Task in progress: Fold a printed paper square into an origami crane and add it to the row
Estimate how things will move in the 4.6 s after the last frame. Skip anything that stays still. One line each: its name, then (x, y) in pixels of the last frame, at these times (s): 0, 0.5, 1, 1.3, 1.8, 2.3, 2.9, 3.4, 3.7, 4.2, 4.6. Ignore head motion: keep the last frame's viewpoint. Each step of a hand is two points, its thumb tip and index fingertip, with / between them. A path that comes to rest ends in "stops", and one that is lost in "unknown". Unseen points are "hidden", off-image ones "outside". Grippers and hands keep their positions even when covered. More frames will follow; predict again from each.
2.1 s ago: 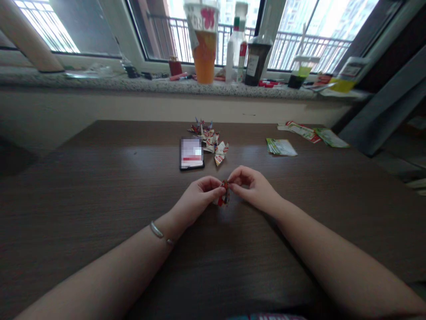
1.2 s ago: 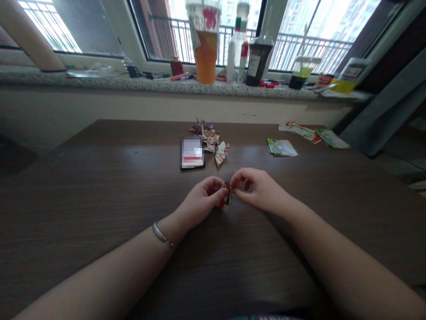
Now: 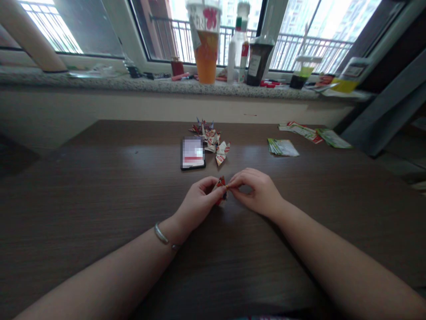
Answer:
red and white printed paper crane: (222, 189) (222, 185) (220, 185) (222, 187) (221, 188) (219, 186) (218, 184) (218, 184) (220, 182) (224, 181) (223, 182)
right hand: (232, 189)/(231, 191) (231, 187)/(231, 189) (231, 188)/(230, 189) (232, 189)/(230, 189) (232, 187)/(230, 190) (230, 189)/(230, 191) (227, 190)/(227, 189) (225, 190)/(227, 191) (223, 190)/(224, 189) (225, 185)/(227, 186) (226, 185)/(229, 183)

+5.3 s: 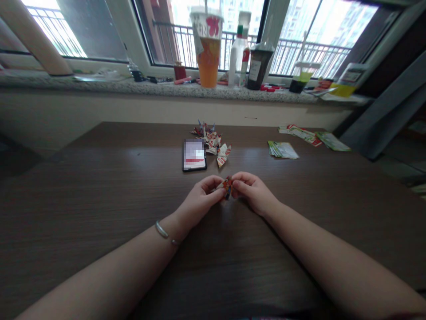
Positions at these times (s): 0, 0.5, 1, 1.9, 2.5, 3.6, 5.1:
left hand: (230, 189)/(227, 188) (230, 191)/(226, 186) (225, 185)/(223, 184) (219, 179)/(220, 180) (218, 179)/(216, 182) (224, 179)/(220, 184) (219, 178)/(223, 179)
right hand: (232, 183)/(229, 184) (231, 185)/(233, 188) (229, 183)/(229, 186) (235, 174)/(237, 179) (232, 176)/(238, 179) (230, 180)/(234, 185) (230, 179)/(228, 178)

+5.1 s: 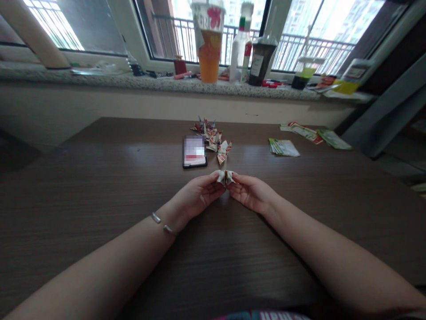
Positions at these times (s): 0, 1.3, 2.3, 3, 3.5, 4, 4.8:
red and white printed paper crane: (226, 178) (226, 174) (225, 172) (227, 165) (222, 165) (224, 178) (233, 171)
left hand: (219, 174)/(223, 174) (217, 169)/(221, 171) (213, 169)/(217, 170) (204, 164)/(206, 173) (217, 169)/(211, 166) (220, 174)/(216, 173) (215, 175)/(214, 171)
right hand: (230, 176)/(228, 174) (233, 171)/(231, 172) (234, 166)/(231, 170) (243, 160)/(239, 167) (234, 170)/(227, 179) (230, 178)/(233, 176) (238, 167)/(238, 170)

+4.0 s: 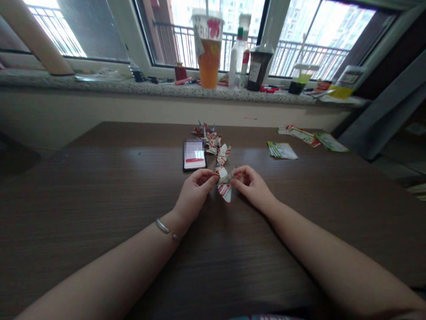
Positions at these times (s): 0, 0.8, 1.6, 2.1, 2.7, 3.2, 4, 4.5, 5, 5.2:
red and white printed paper crane: (224, 182) (232, 174) (226, 167) stops
green and white printed paper square: (283, 150) (283, 150) (283, 150) (276, 152) (252, 169) (246, 178) (247, 189) (242, 192) stops
left hand: (220, 178)/(216, 177) (215, 179)/(215, 175) (216, 178)/(215, 175) (217, 178)/(216, 175) (219, 182)/(219, 179) (229, 192)/(233, 190) (230, 204)/(236, 191) (230, 204)/(232, 197) (229, 204)/(231, 202) (227, 202)/(234, 193)
right hand: (229, 181)/(233, 179) (237, 171)/(238, 173) (253, 166)/(255, 160) (255, 167)/(263, 162) (243, 189)/(244, 188) (241, 197)/(240, 197) (252, 212)/(242, 192) (249, 211)/(242, 199) (250, 204)/(245, 205) (251, 205)/(249, 207)

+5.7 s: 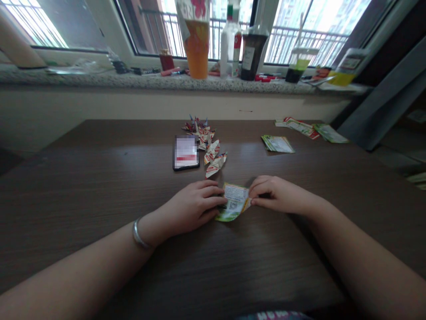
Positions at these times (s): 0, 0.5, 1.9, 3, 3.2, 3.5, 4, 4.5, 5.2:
green and white printed paper square: (232, 202) (238, 211) (234, 208) (225, 213) (225, 213) (225, 212) (226, 204) (227, 201) (227, 212)
left hand: (219, 211)/(230, 203) (219, 215)/(233, 211) (218, 209)/(229, 206) (222, 203)/(216, 196) (222, 202)/(217, 198) (221, 201)/(218, 198) (224, 193)/(222, 187) (225, 191)/(223, 192) (228, 195)/(226, 199)
right hand: (250, 203)/(248, 206) (247, 195)/(245, 197) (237, 196)/(231, 195) (230, 203)/(225, 200) (230, 202)/(225, 199) (230, 201)/(227, 196) (231, 195)/(230, 197) (231, 192)/(227, 190) (230, 197)/(229, 200)

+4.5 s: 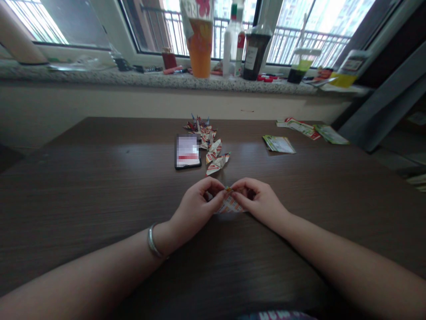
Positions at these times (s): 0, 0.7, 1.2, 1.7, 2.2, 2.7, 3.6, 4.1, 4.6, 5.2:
green and white printed paper square: (229, 203) (229, 213) (225, 215) (219, 208) (220, 205) (220, 205) (223, 197) (231, 193) stops
left hand: (228, 193)/(225, 194) (230, 197)/(228, 201) (223, 198)/(223, 200) (218, 191)/(217, 193) (216, 191)/(215, 192) (215, 191)/(213, 192) (214, 189)/(215, 188) (223, 208)/(226, 207) (221, 214)/(231, 207) (219, 214)/(231, 207)
right hand: (233, 194)/(230, 192) (232, 199)/(231, 202) (231, 201)/(231, 198) (230, 216)/(223, 213) (232, 217)/(228, 217) (233, 217)/(227, 216) (234, 215)/(225, 210) (238, 207)/(230, 206) (241, 206)/(233, 206) (240, 207)/(235, 208)

